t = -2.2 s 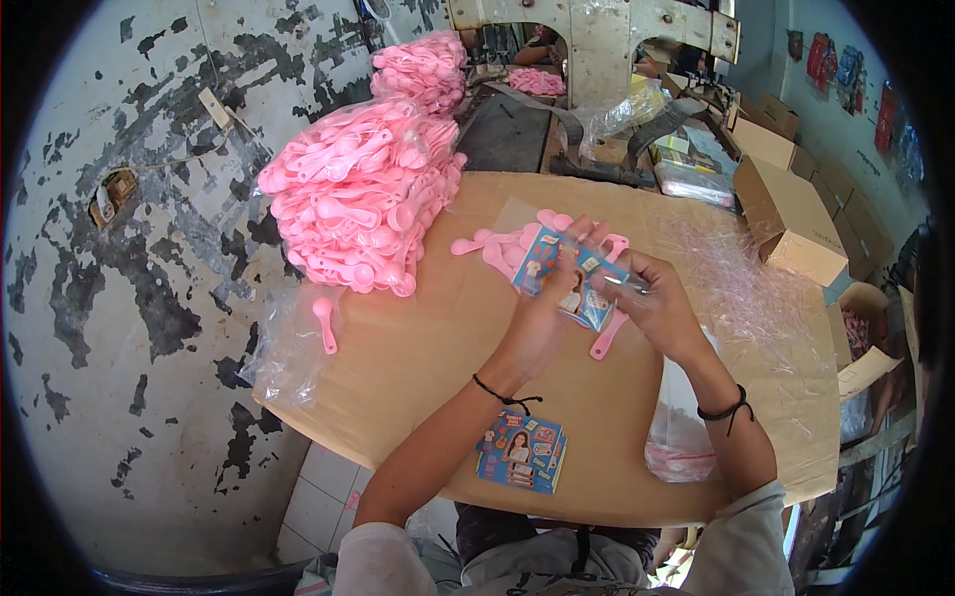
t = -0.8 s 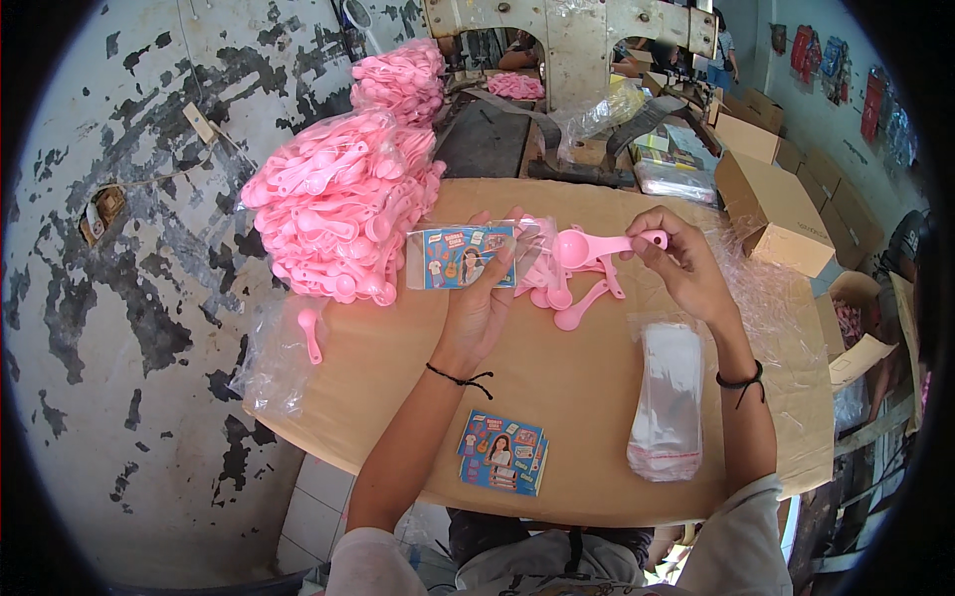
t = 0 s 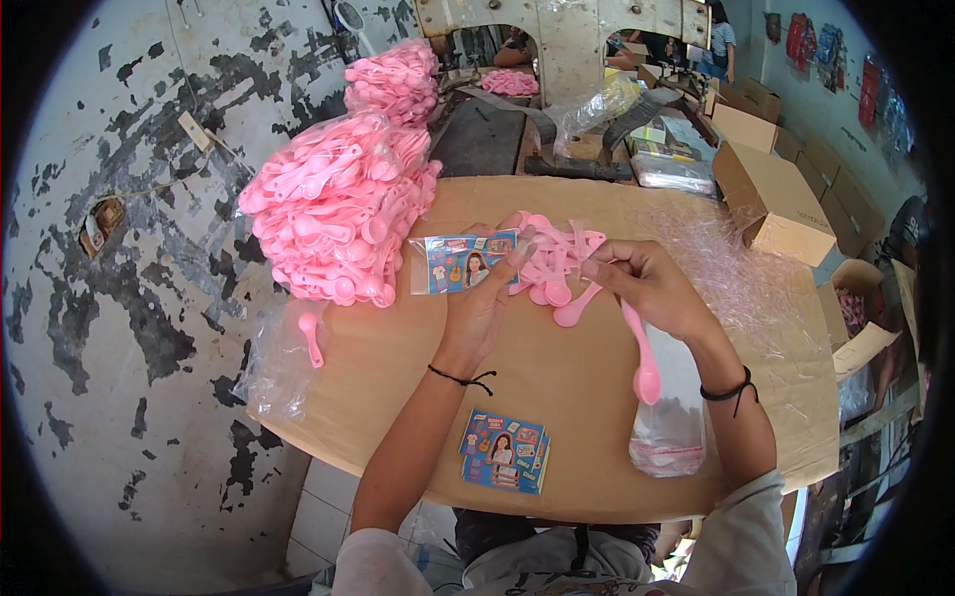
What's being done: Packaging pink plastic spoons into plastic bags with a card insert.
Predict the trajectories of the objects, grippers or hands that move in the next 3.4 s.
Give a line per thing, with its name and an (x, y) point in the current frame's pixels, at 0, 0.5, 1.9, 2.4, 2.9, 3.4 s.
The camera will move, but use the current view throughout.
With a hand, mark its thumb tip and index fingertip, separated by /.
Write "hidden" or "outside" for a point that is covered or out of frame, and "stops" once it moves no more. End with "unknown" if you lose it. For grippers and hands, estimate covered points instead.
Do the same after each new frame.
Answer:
blue printed card with yellow back: (470, 264) (464, 259) (616, 340) (578, 348) (569, 365) (562, 364)
clear plastic bag: (500, 262) (491, 257) (616, 319) (582, 324) (573, 344) (570, 340)
pink plastic spoon: (640, 350) (629, 246) (605, 306) (581, 315) (577, 330) (576, 326)
left hand: (515, 251)/(496, 219) (496, 245)/(480, 221) (627, 346)/(616, 262) (583, 292)/(598, 279) (570, 299)/(585, 295) (576, 299)/(589, 291)
right hand: (588, 270)/(582, 276) (659, 199)/(660, 213) (611, 262)/(620, 268) (606, 270)/(601, 265) (583, 291)/(580, 275) (604, 264)/(605, 255)

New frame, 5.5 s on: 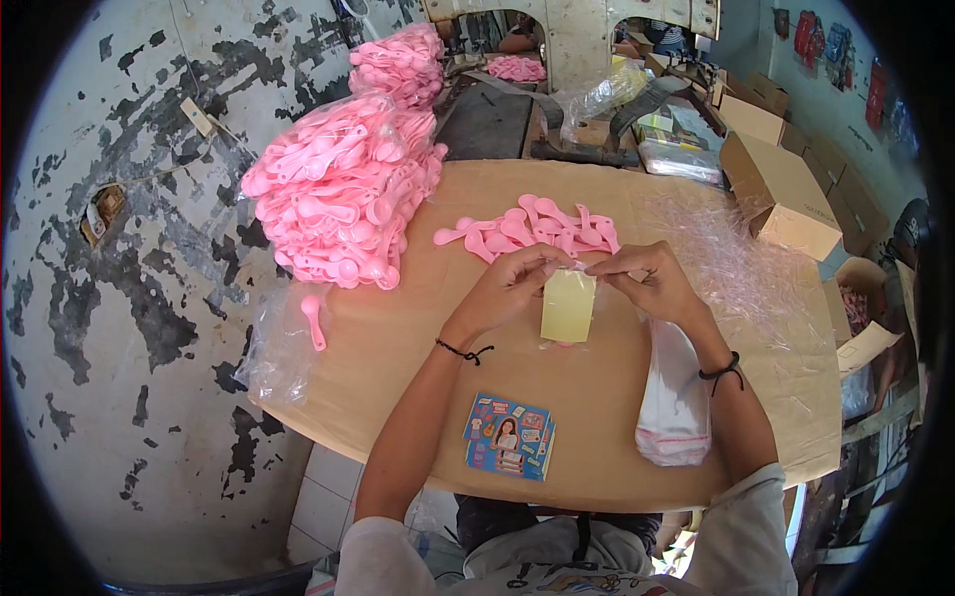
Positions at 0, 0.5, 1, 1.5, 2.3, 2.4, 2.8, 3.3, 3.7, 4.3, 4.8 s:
blue printed card with yellow back: (567, 305) (569, 307) (585, 293) hidden hidden hidden hidden hidden hidden hidden hidden
clear plastic bag: (567, 304) (570, 304) (585, 290) hidden hidden hidden hidden hidden hidden hidden hidden
blue printed card with yellow back: (509, 437) (509, 437) (509, 437) (509, 437) (509, 437) (509, 437) (509, 437) (509, 437) (512, 414) (620, 246) (581, 272)
clear plastic bag: hidden hidden hidden hidden (678, 380) (679, 382) (730, 346) (496, 222) (522, 245) (489, 226) (487, 235)
left hand: (554, 266)/(570, 261) (546, 270)/(561, 272) (577, 285)/(569, 259) (623, 356)/(639, 334) (642, 423)/(672, 398) (640, 425)/(670, 403) (650, 432)/(673, 402) (520, 216)/(537, 207) (534, 229)/(542, 218) (538, 229)/(537, 220) (546, 235)/(548, 228)
right hand: (613, 275)/(594, 266) (614, 277)/(594, 271) (611, 267)/(608, 267) (796, 527)/(801, 527) (706, 389)/(711, 396) (712, 388)/(713, 394) (754, 339)/(742, 346) (534, 392)/(549, 366) (522, 410)/(537, 400) (622, 263)/(614, 265) (588, 279)/(581, 279)

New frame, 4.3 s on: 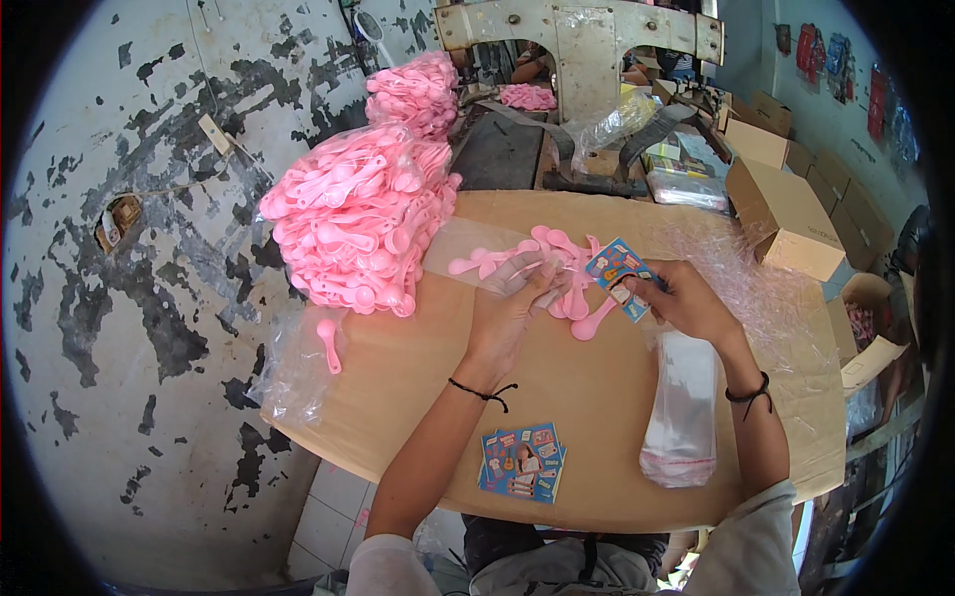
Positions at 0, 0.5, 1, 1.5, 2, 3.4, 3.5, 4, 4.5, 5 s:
blue printed card with yellow back: (625, 279) (587, 304) (568, 293) (501, 279) (501, 277) (603, 356) (594, 379) (589, 369) (574, 374) (577, 381)
clear plastic bag: (500, 259) (498, 268) (567, 292) (533, 279) (531, 276) (595, 327) (598, 343) (593, 343) (580, 355) (584, 361)
pink plastic spoon: hidden hidden hidden hidden (597, 275) (595, 372) (578, 386) hidden hidden hidden
left hand: (548, 263)/(546, 253) (554, 269)/(557, 261) (560, 271)/(567, 241) (545, 283)/(539, 246) (542, 276)/(532, 239) (609, 335)/(614, 295) (608, 339)/(627, 305) (586, 298)/(607, 295) (583, 312)/(595, 296) (588, 323)/(599, 309)
right hand: (626, 294)/(619, 295) (594, 311)/(588, 310) (585, 298)/(576, 304) (618, 265)/(618, 283) (620, 285)/(622, 276) (631, 256)/(622, 240) (620, 273)/(607, 253) (612, 273)/(605, 258) (605, 300)/(602, 285) (618, 292)/(621, 286)

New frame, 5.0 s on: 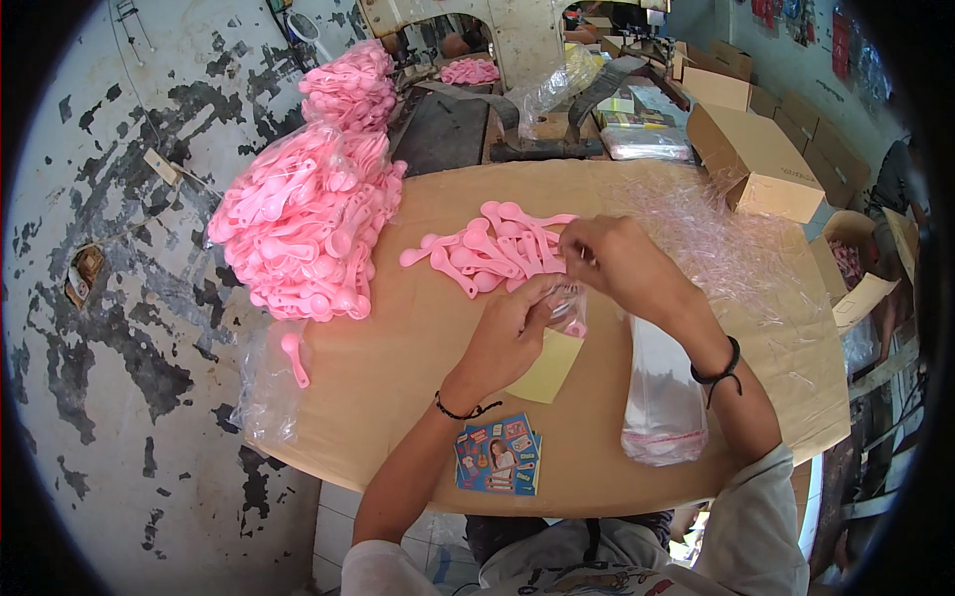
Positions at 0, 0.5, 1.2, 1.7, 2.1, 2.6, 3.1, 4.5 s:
blue printed card with yellow back: (545, 365) (547, 333) (544, 324) (530, 323) (534, 319) (536, 314) (537, 331) hidden
clear plastic bag: (551, 341) (549, 309) (543, 304) (530, 305) (533, 296) (532, 288) (536, 326) hidden
pink plastic spoon: hidden (548, 292) (543, 285) (539, 280) (539, 265) (535, 262) (540, 276) hidden
left hand: (550, 300)/(561, 283) (524, 263)/(539, 248) (517, 258)/(543, 260) (507, 246)/(537, 248) (515, 263)/(528, 245) (511, 264)/(528, 252) (505, 283)/(524, 277) (626, 427)/(655, 393)
right hand: (578, 263)/(580, 256) (706, 211)/(697, 193) (554, 276)/(550, 269) (550, 281)/(543, 278) (556, 264)/(540, 255) (555, 258)/(541, 253) (579, 277)/(556, 276) (689, 386)/(703, 366)

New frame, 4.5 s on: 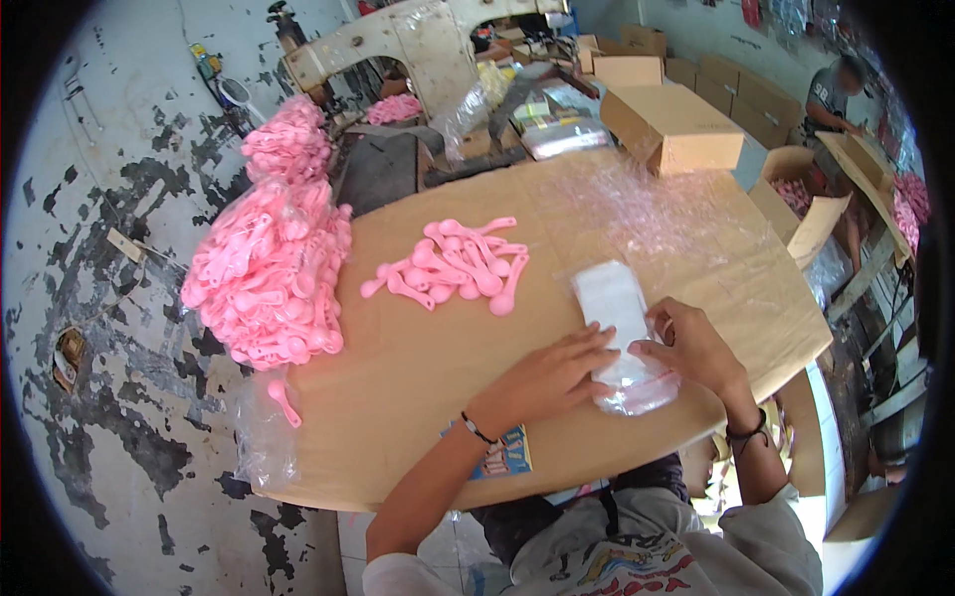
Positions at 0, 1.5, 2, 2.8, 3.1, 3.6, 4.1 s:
blue printed card with yellow back: (500, 453) (505, 443) (496, 395) (476, 251) (487, 236) stops
clear plastic bag: (622, 335) (407, 267) (395, 272) (382, 278) (393, 273) (383, 274) (390, 279)
left hand: (597, 388)/(614, 350) (386, 252)/(405, 236) (416, 254)/(418, 247) (407, 251)/(412, 244) (413, 253)/(409, 249) stops
right hand: (646, 337)/(655, 316) (505, 426)/(496, 403) (497, 381)/(503, 372) (483, 253)/(477, 252) (489, 240)/(484, 243) stops

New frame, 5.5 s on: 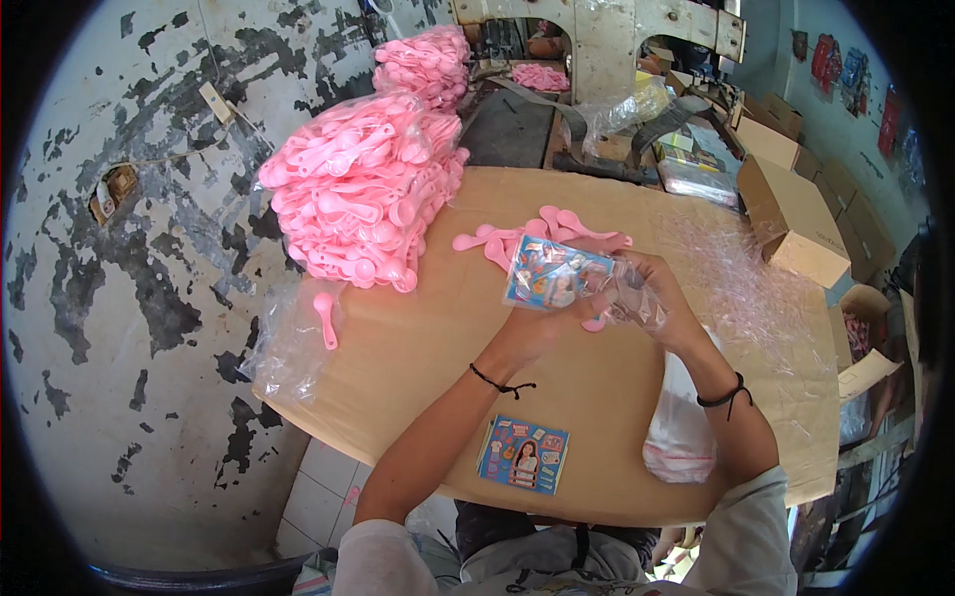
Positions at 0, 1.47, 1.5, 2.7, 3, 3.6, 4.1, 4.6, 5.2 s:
blue printed card with yellow back: (560, 276) (488, 252) (488, 254) (600, 341) (591, 360) (560, 378) (546, 388) (566, 344) (580, 337)
clear plastic bag: (582, 283) (526, 254) (527, 255) (597, 299) (595, 331) (574, 353) (561, 367) (575, 311) (583, 313)
pink plastic spoon: hidden (619, 259) (615, 262) (586, 304) (587, 326) hidden hidden (565, 299) (578, 293)
left hand: (591, 281)/(595, 236) (523, 250)/(508, 204) (525, 251)/(510, 206) (620, 321)/(625, 286) (607, 310)/(625, 288) (584, 295)/(591, 293) (586, 309)/(586, 312) (564, 259)/(581, 253) (571, 260)/(589, 262)
right hand: (594, 283)/(589, 289) (650, 265)/(642, 266) (647, 267)/(640, 267) (628, 245)/(624, 242) (618, 271)/(611, 250) (602, 290)/(600, 275) (598, 303)/(602, 293) (729, 257)/(717, 250) (593, 297)/(585, 284)

